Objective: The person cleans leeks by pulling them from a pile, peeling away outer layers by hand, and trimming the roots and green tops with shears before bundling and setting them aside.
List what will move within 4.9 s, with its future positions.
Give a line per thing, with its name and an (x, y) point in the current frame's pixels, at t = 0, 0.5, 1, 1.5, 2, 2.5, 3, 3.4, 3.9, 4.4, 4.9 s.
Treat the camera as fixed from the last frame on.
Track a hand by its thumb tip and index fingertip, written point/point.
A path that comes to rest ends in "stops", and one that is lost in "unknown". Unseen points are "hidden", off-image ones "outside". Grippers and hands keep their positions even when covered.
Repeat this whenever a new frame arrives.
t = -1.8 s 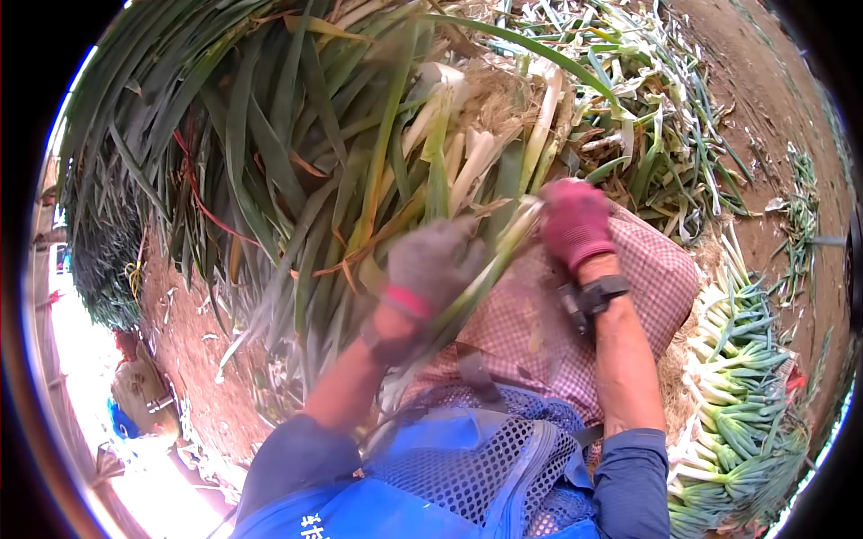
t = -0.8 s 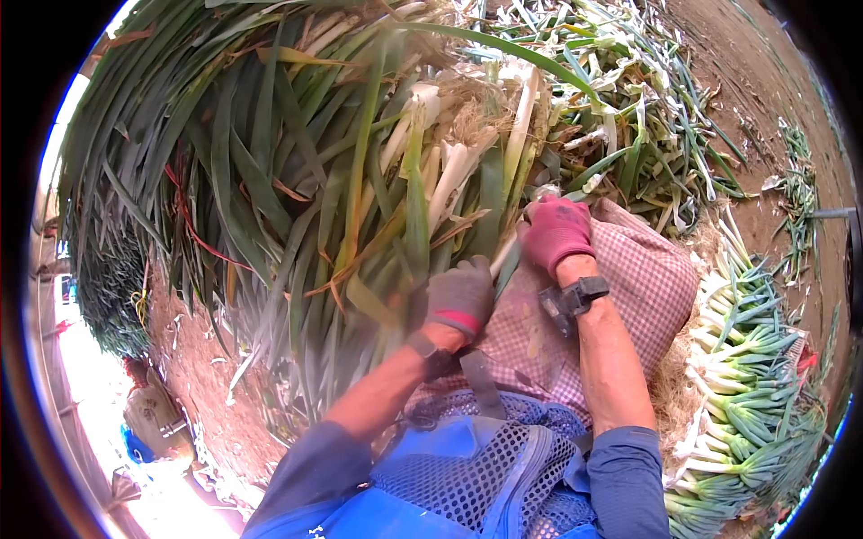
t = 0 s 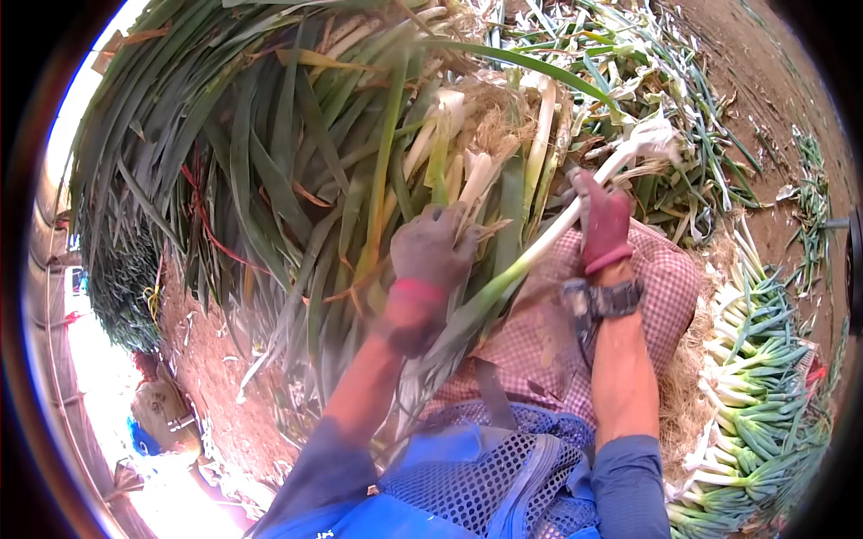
bunch of leeks: (533, 253) (518, 215) (563, 224) (543, 246) (550, 253) (549, 245) (545, 246) stops
left hand: (480, 231)/(465, 214) (392, 222)/(383, 217) (390, 181)/(388, 168) (540, 127)/(533, 129) (420, 222)/(415, 212) (484, 223)/(463, 219) (413, 170)/(401, 163) (422, 208)/(411, 198) (437, 196)/(420, 184) (462, 184)/(453, 168) (426, 142)/(422, 122)
right hand: (573, 167)/(569, 181) (534, 145)/(545, 157) (590, 176)/(587, 179) (546, 204)/(527, 186) (597, 222)/(558, 199) (567, 221)/(531, 200) (573, 232)/(538, 193) (572, 224)/(531, 185) (580, 252)/(521, 201) (579, 250)/(535, 193) (579, 247)/(539, 197)

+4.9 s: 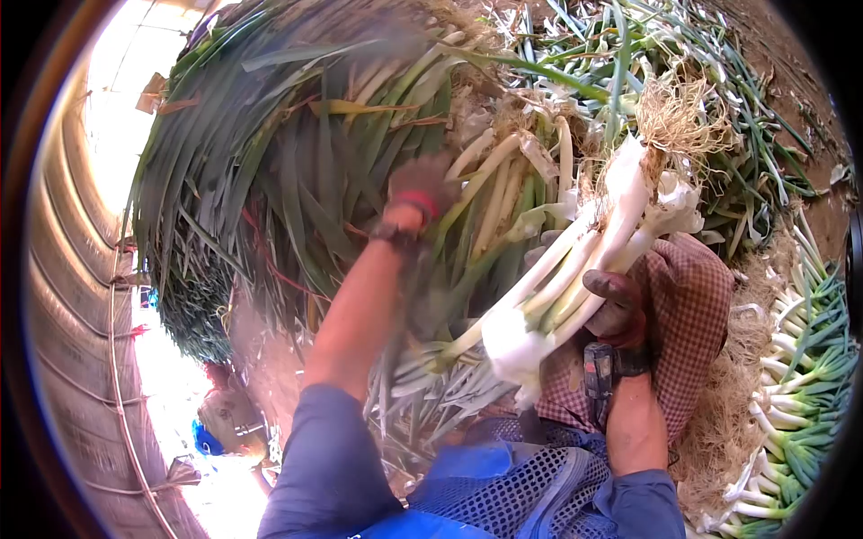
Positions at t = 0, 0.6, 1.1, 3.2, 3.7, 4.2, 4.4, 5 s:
bunch of leeks: (566, 280) (562, 281) (569, 276) (592, 243) (580, 284) (569, 289) (564, 295) (570, 278)
left hand: (459, 176)/(453, 156) (430, 261)/(415, 226) (464, 211)/(444, 196) (584, 315)/(549, 207) (602, 317)/(578, 226) (598, 312)/(580, 222) (600, 316)/(579, 221) (602, 300)/(575, 214)
right hand: (594, 278)/(558, 226) (589, 271)/(560, 227) (590, 266)/(564, 237) (619, 218)/(644, 182) unknown

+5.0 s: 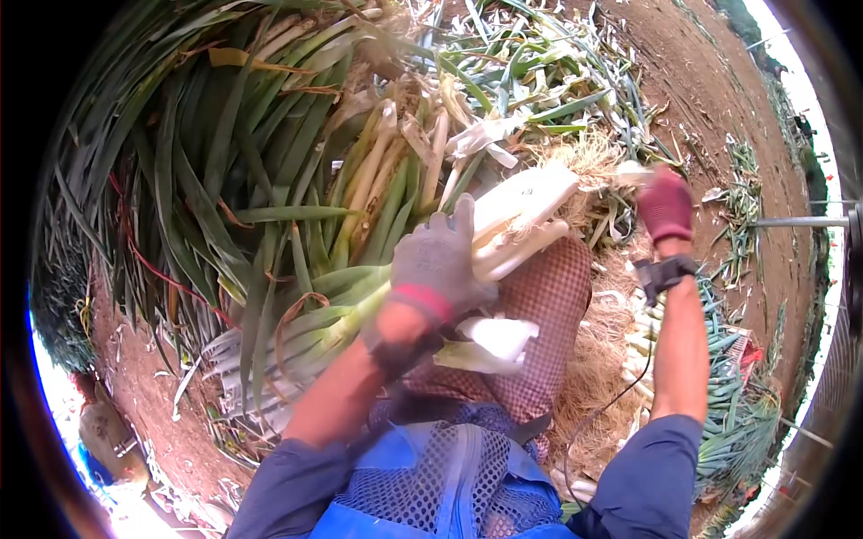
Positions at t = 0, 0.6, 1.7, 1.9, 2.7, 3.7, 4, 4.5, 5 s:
bunch of leeks: (452, 256) (429, 264) (441, 263) (435, 266) (431, 267) (384, 280) (598, 3) (654, 161) (640, 197)
left hand: (483, 278)/(461, 196) (486, 275)/(456, 216) (484, 287)/(457, 193) (479, 284)/(461, 189) (474, 289)/(468, 203) (599, 285)/(628, 253) unknown
right hand: (648, 179)/(654, 181) (474, 356)/(468, 327) (512, 246)/(503, 223) (598, 186)/(588, 165) (503, 232)/(484, 200) (659, 200)/(660, 151) unknown

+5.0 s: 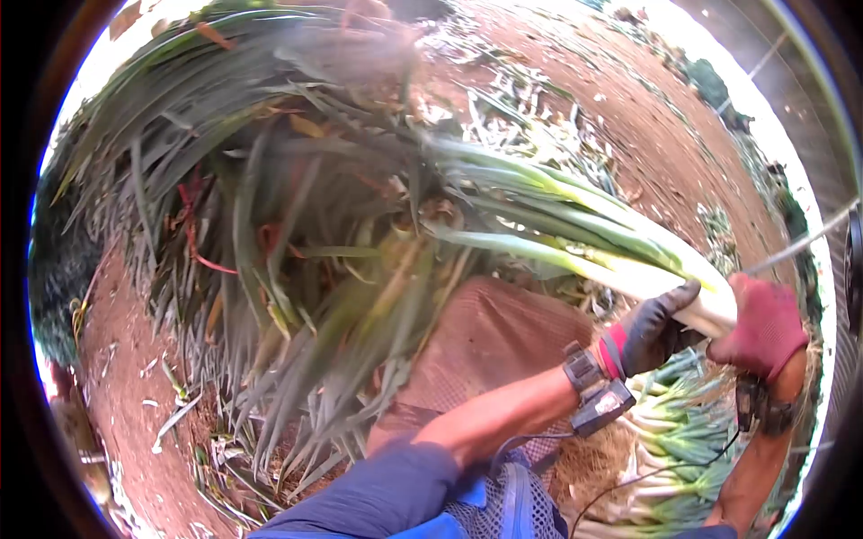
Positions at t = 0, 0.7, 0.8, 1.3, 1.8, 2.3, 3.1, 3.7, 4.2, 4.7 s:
bunch of leeks: (593, 243) (632, 272) (649, 290) (752, 419) outside outside outside outside outside hidden
thin leek leaf strip: hidden hidden hidden hidden hidden hidden (676, 531) (676, 531) (659, 533) (641, 446)
left hand: (694, 278)/(714, 283) (702, 299)/(712, 308) (696, 304)/(707, 314) (738, 476)/(732, 463) (652, 422)/(653, 405) (548, 275)/(549, 274) (474, 258)/(483, 255) (473, 268)/(481, 268) (472, 270)/(480, 267) (496, 302)/(504, 307)
right hand: (726, 342)/(741, 296) (716, 369)/(738, 337) (710, 370)/(732, 336) (695, 479)/(715, 462) (642, 526)/(644, 513) (628, 537)/(617, 537) outside outside (602, 533)/(599, 536) (688, 423)/(679, 411)

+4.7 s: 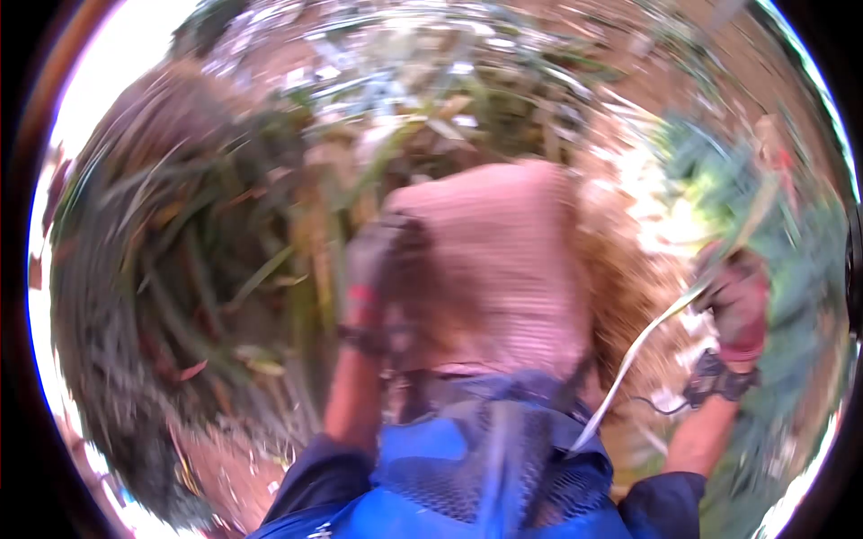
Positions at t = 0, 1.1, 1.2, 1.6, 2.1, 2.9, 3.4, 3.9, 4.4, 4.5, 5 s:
bunch of leeks: hidden (375, 211) (391, 187) (380, 211) (398, 212) (366, 236) (404, 204) (380, 210) (356, 200) (357, 207) (391, 175)
left hand: (391, 222)/(404, 220) (367, 245)/(357, 237) (367, 242)/(357, 236) (379, 240)/(365, 241) (336, 230)/(334, 226) (339, 249)/(348, 240) (362, 240)/(367, 245) (382, 281)/(369, 263) (366, 229)/(339, 206) (368, 240)/(337, 207) (309, 265)/(305, 253)
right hand: (735, 254)/(712, 235) (364, 179)/(375, 184) (370, 141)/(378, 151) (357, 199)/(370, 201) (381, 176)/(376, 184) (353, 243)/(358, 244) (360, 202)/(368, 203) (355, 166)/(364, 148) (344, 209)/(343, 215) (341, 213)/(342, 218) (389, 98)/(378, 109)

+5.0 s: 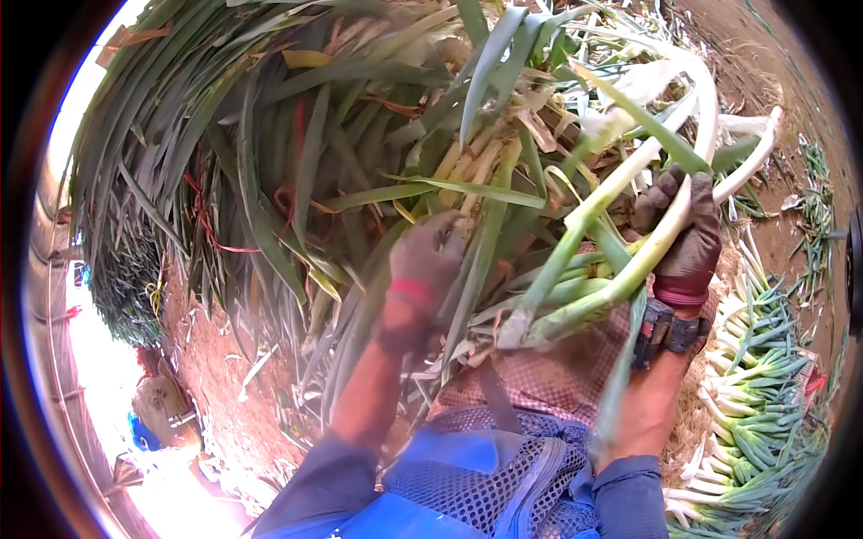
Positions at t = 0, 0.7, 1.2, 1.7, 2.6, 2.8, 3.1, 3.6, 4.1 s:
bunch of leeks: (634, 236) (554, 258) (534, 242) (543, 251) (582, 243) (578, 251) (581, 266) (561, 271) (554, 271)
left hand: (466, 232)/(463, 212) (471, 269)/(459, 250) (486, 288)/(484, 273) (518, 283)/(509, 263) (521, 217)/(509, 179) (481, 268)/(477, 222) (465, 258)/(469, 216) (509, 266)/(510, 242) (442, 215)/(422, 189)
right hand: (692, 177)/(664, 164) (551, 239)/(535, 235) (533, 231)/(518, 229) (548, 241)/(531, 238) (613, 204)/(591, 195) (637, 206)/(616, 188) (617, 227)/(595, 204) (597, 258)/(574, 226) (596, 254)/(575, 230)

